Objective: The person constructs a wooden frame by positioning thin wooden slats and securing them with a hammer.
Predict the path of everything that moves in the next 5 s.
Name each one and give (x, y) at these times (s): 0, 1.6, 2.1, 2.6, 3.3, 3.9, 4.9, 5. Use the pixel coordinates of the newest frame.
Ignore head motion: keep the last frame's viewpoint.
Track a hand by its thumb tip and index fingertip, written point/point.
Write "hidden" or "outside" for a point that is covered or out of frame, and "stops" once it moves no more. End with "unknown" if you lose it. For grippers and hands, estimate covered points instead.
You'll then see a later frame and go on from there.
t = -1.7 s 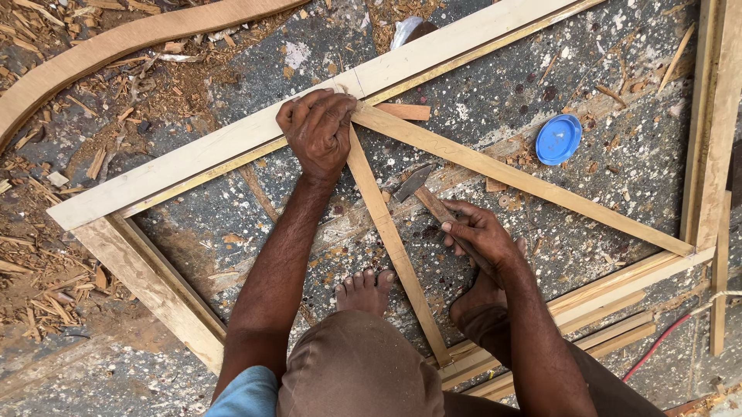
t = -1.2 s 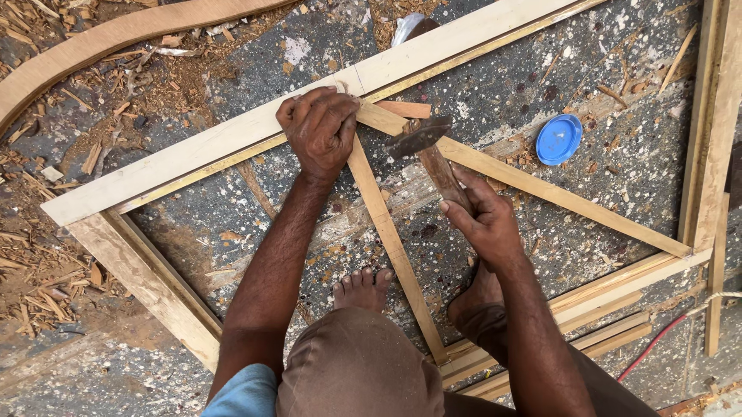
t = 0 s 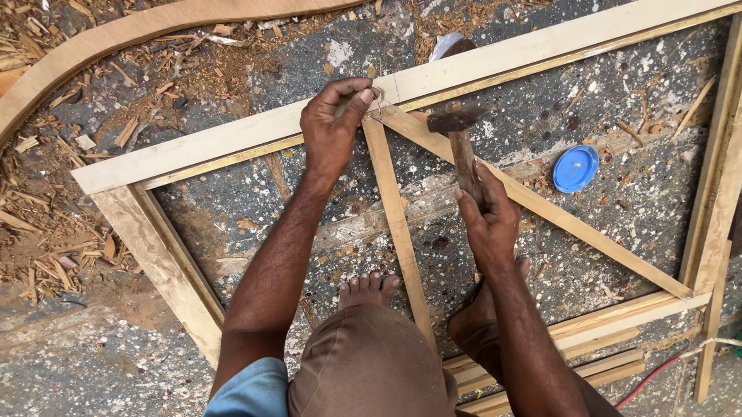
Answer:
hammer with wooden handle: (466, 168) (479, 187) (480, 188) (477, 189) (476, 190) (475, 189) (429, 145) (428, 144)
right hand: (461, 196)/(477, 165) (472, 211)/(490, 182) (473, 211)/(491, 183) (470, 210)/(487, 183) (470, 209)/(487, 181) (468, 212)/(487, 184) (439, 179)/(443, 148) (439, 178)/(444, 148)

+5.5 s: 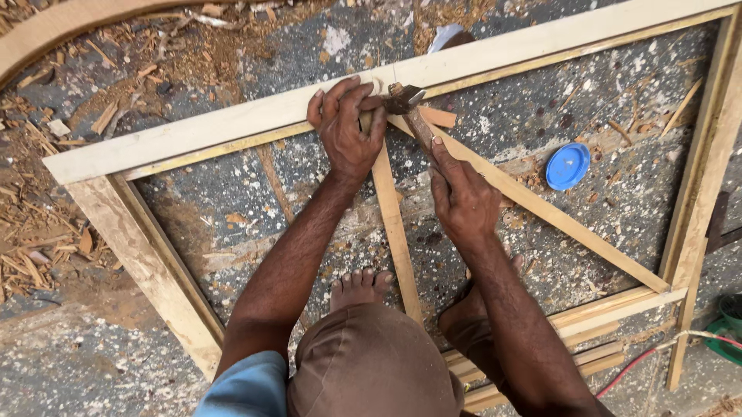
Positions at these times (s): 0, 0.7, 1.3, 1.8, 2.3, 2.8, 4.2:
hammer with wooden handle: (427, 138) (441, 150) (443, 135) (421, 144) (434, 143) (453, 156) (456, 185)
left hand: (379, 106)/(367, 87) (338, 75)/(323, 85) (335, 73)/(320, 85) (340, 70)/(323, 83) (337, 75)/(321, 88) (337, 69)/(323, 82) (365, 103)/(337, 91)
right hand: (436, 170)/(444, 140) (440, 172)/(450, 152) (441, 165)/(451, 141) (437, 170)/(442, 149) (440, 173)/(445, 154) (440, 173)/(449, 154) (456, 214)/(468, 183)

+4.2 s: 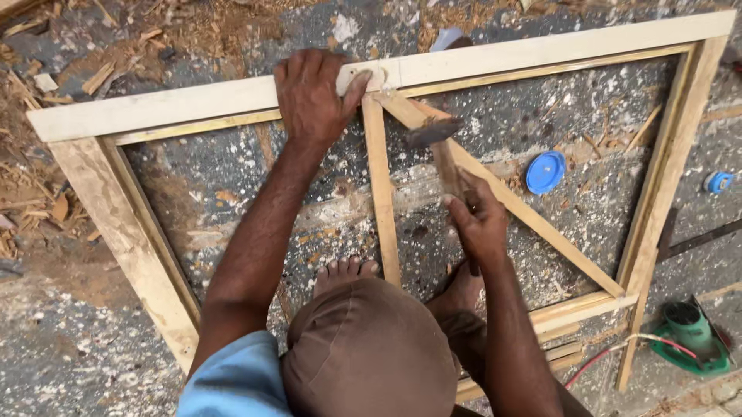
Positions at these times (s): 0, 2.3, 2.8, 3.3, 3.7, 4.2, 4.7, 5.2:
hammer with wooden handle: (450, 176) (433, 206) stops
right hand: (448, 204)/(460, 176) (429, 218)/(437, 196) (428, 217)/(437, 196) (428, 216)/(436, 195) (427, 216)/(435, 194) (426, 216)/(434, 194) (427, 217)/(435, 194) (424, 225)/(437, 200)

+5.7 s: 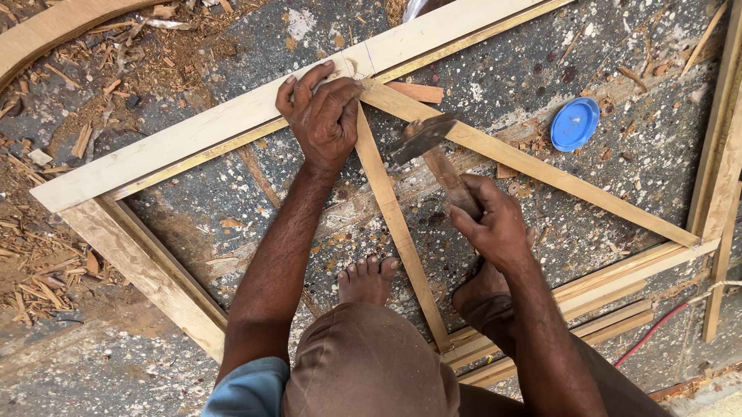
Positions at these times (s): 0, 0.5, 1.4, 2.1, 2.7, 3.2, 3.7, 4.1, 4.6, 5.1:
hammer with wooden handle: (452, 183) (422, 143) (411, 127) (415, 143) (424, 143) (401, 131) (425, 142) (435, 151) (403, 125) (428, 131)
left hand: (360, 89)/(358, 88) (359, 93)/(350, 78) (362, 93)/(350, 71) (343, 141)/(327, 131) (314, 109)/(317, 122) (318, 112)/(321, 123) (317, 107)/(318, 118) (317, 118)/(320, 121) (318, 109)/(319, 117) (315, 111)/(317, 121)
right hand: (452, 212)/(460, 183) (424, 171)/(436, 146) (422, 158)/(424, 142) (421, 168)/(428, 153) (426, 157)/(428, 145) (420, 159)/(419, 142) (428, 158)/(435, 141) (431, 170)/(443, 153) (420, 158)/(423, 138) (433, 154)/(438, 137)

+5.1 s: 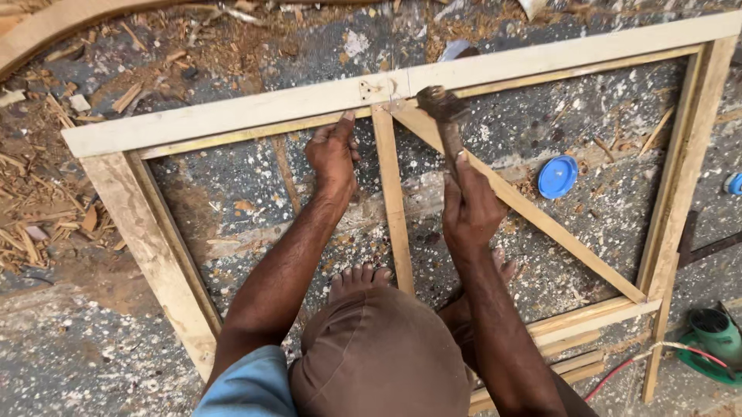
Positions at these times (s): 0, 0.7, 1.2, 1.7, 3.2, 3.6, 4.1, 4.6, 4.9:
hammer with wooden handle: (452, 146) (456, 209) (456, 216) (471, 217) (451, 220) (455, 226) (455, 226) (460, 222) (478, 230)
left hand: (347, 117)/(346, 127) (393, 122)/(379, 107) (406, 97)/(403, 82) (343, 65)/(350, 66) (329, 137)/(320, 77) (322, 133)/(311, 76) (324, 134)/(310, 77) stops
right hand: (449, 170)/(456, 155) (462, 230)/(467, 206) (456, 233)/(457, 211) (485, 204)/(488, 191) (460, 245)/(470, 227) (491, 213)/(498, 203) (538, 189)/(589, 159) (449, 249)/(460, 220) (466, 248)/(468, 219)

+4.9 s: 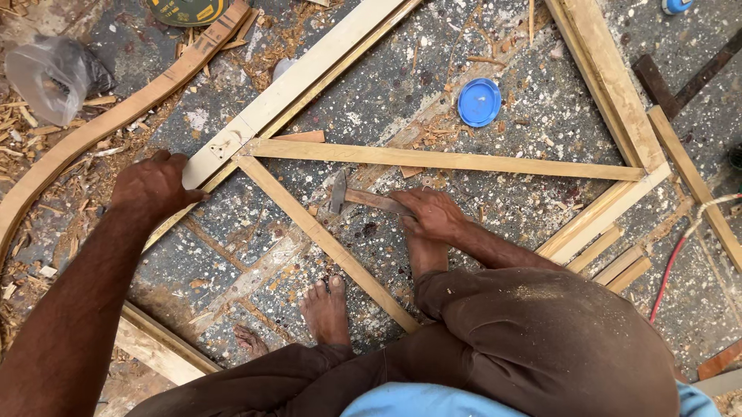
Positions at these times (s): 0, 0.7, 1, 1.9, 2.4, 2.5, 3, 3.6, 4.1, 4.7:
hammer with wooden handle: (386, 204) (463, 217) (463, 217) (463, 217) (463, 217) (463, 217) (463, 217) (452, 211) (437, 221) (438, 218)
round blue plastic lid: (479, 102) (479, 102) (475, 104) (359, 243) (318, 249) (314, 251) (236, 276) stops
left hand: (209, 199)/(179, 164) (205, 199)/(178, 164) (206, 198)/(177, 168) (209, 194)/(181, 160) (303, 248)/(300, 246) (296, 254)/(291, 251) (223, 261)/(228, 251) (228, 196)/(222, 192) (189, 178)/(171, 163) (204, 192)/(175, 180)
right hand: (402, 220)/(392, 194) (472, 193)/(478, 173) (453, 135)/(480, 79) (371, 279)/(342, 247) (327, 280)/(296, 232) (329, 285)/(296, 239) (396, 194)/(392, 175) (450, 219)/(456, 199) (436, 234)/(443, 220) (436, 230)/(444, 216)

